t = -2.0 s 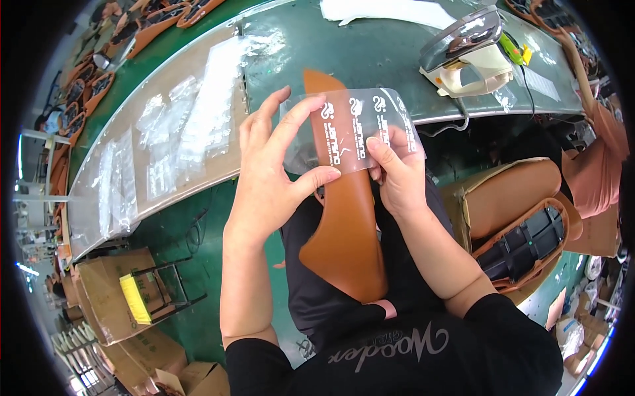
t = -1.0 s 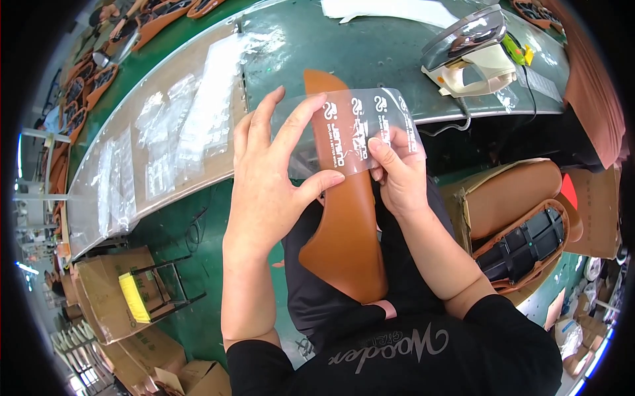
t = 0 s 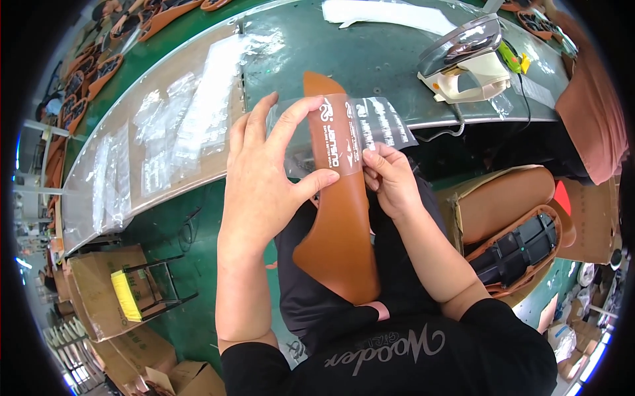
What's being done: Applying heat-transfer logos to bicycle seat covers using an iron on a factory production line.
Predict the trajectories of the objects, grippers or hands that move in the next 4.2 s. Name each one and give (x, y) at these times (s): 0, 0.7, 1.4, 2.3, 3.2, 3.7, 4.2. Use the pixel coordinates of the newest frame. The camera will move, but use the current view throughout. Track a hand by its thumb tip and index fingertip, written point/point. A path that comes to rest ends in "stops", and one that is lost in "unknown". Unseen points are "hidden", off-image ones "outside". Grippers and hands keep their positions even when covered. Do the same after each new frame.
brown bicycle seat: (338, 205) (333, 208) (330, 218) hidden (327, 213) (326, 211) (329, 205)
clear logo transfer film strip: (340, 134) (334, 135) (332, 134) hidden (325, 140) (323, 134) (328, 135)
cream and chrome iron: (464, 63) (460, 65) (309, 254) (197, 294) (195, 265) (185, 244) (161, 240)
right hand: (367, 151)/(369, 161) (475, 88)/(472, 76) (493, 178)/(499, 115) (452, 188)/(457, 127) (450, 162)/(467, 114) (449, 147)/(469, 103) (445, 144)/(459, 98)

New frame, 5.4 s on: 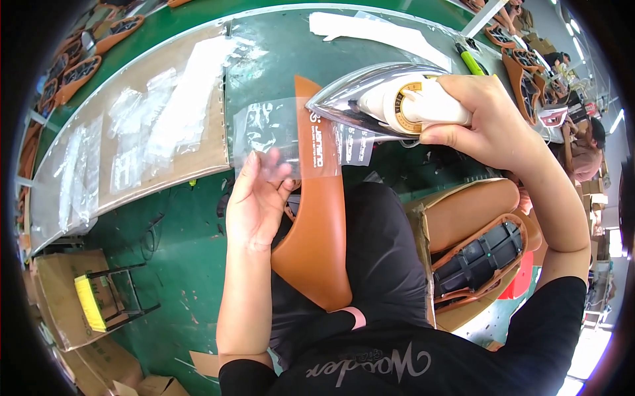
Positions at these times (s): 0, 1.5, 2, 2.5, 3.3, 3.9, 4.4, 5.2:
clear logo transfer film strip: (303, 137) (295, 136) (294, 137) (294, 136) (292, 135) (290, 134) (294, 136) (305, 140)
cream and chrome iron: (392, 101) (404, 131) (393, 132) (398, 128) (381, 143) (386, 122) (428, 99) (440, 74)
right hand: (424, 141)/(444, 106) (438, 174)/(451, 135) (425, 166)/(442, 131) (430, 153)/(447, 126) (419, 192)/(434, 149) (421, 160)/(444, 123) (446, 117)/(450, 102) (465, 87)/(448, 84)

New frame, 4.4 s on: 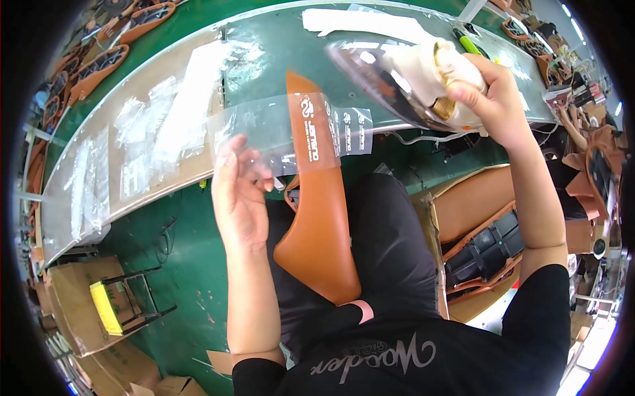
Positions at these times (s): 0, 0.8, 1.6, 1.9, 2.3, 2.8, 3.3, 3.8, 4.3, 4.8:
brown bicycle seat: (319, 201) (319, 201) (319, 201) (319, 201) (318, 198) (316, 204) (271, 216) (157, 41) outside outside
clear logo transfer film strip: (291, 133) (298, 136) (289, 142) (177, 125) (185, 216) (266, 214) (202, 246) (79, 53) (163, 13) (256, 82)
cream and chrome iron: (417, 84) (436, 60) stops
left hand: (227, 156)/(243, 140) (221, 157)/(213, 156) (196, 155)/(191, 156) (86, 218)/(96, 204) (182, 256)/(185, 243) (267, 252)/(274, 236) (200, 257)/(212, 244) (81, 42)/(83, 40) (114, 31)/(119, 33) (255, 93)/(255, 93)
right hand: (439, 101)/(445, 86) (463, 72)/(447, 70) (460, 113)/(465, 104) (415, 152)/(414, 138) (320, 132)/(329, 89) (301, 100)/(302, 71) (283, 311)/outside (139, 75)/(145, 50) outside outside

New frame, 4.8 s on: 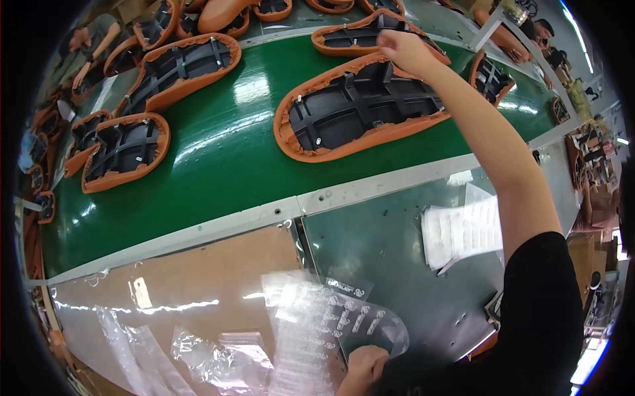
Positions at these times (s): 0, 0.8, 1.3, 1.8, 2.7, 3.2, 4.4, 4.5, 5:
brown bicycle seat: (372, 37) (379, 36) outside hidden (445, 384) (425, 377) outside stops
clear logo transfer film strip: (369, 322) (358, 329) (354, 316) (348, 363) (395, 376) (375, 376) outside outside outside
left hand: (385, 360)/(384, 358) (381, 355)/(380, 355) (376, 334)/(375, 332) (333, 377)/(341, 372) (382, 388)/(387, 381) (396, 384)/(403, 377) outside outside outside
right hand: (382, 48)/(383, 44) (414, 53)/(413, 49) outside unknown

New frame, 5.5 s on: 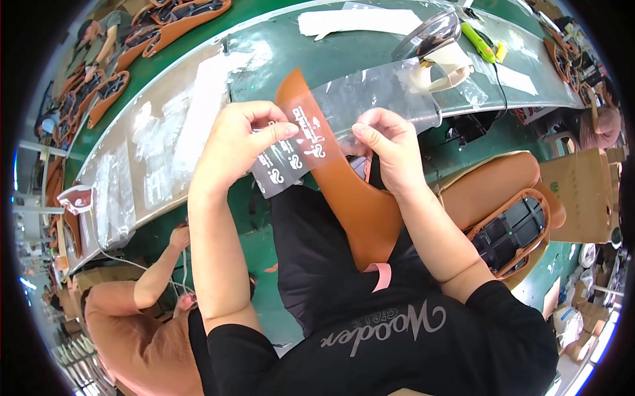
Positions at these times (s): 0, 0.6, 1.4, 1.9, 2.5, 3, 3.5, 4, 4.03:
clear logo transfer film strip: (342, 119) (344, 112) (335, 114) (326, 120) (322, 123) (308, 131) (321, 120) (343, 106) (344, 106)
left hand: (291, 130)/(285, 133) (290, 122)/(278, 127) (271, 114)/(274, 126) (253, 104)/(266, 125) (241, 147)/(245, 147) (214, 169)/(215, 169) (228, 161)/(229, 161) (328, 152)/(287, 114) (328, 152)/(288, 114)
right hand: (357, 126)/(358, 130) (352, 125)/(357, 127) (351, 125)/(359, 131) (354, 124)/(362, 130) (373, 115)/(377, 124) (374, 119)/(380, 128) (359, 124)/(366, 131) (350, 129)/(356, 136) (350, 128)/(355, 136)

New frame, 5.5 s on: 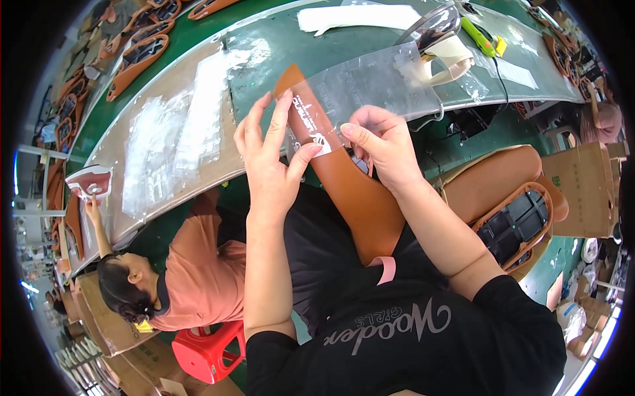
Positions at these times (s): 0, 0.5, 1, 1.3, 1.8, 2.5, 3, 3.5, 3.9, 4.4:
clear logo transfer film strip: (352, 99) (351, 98) (350, 100) (350, 98) (348, 98) (347, 97) (336, 105) (313, 118) stops
cream and chrome iron: (436, 48) (436, 48) (436, 48) (436, 48) (436, 48) (436, 48) (436, 48) (433, 49) (449, 51) (383, 104)
right hand: (345, 128)/(352, 134) (346, 127)/(352, 134) (347, 129)/(353, 134) (347, 128)/(353, 134) (348, 128)/(354, 134) (348, 128)/(354, 134) (420, 106)/(414, 114) (451, 63)/(446, 56) (479, 62)/(475, 53) (435, 149)/(454, 98)

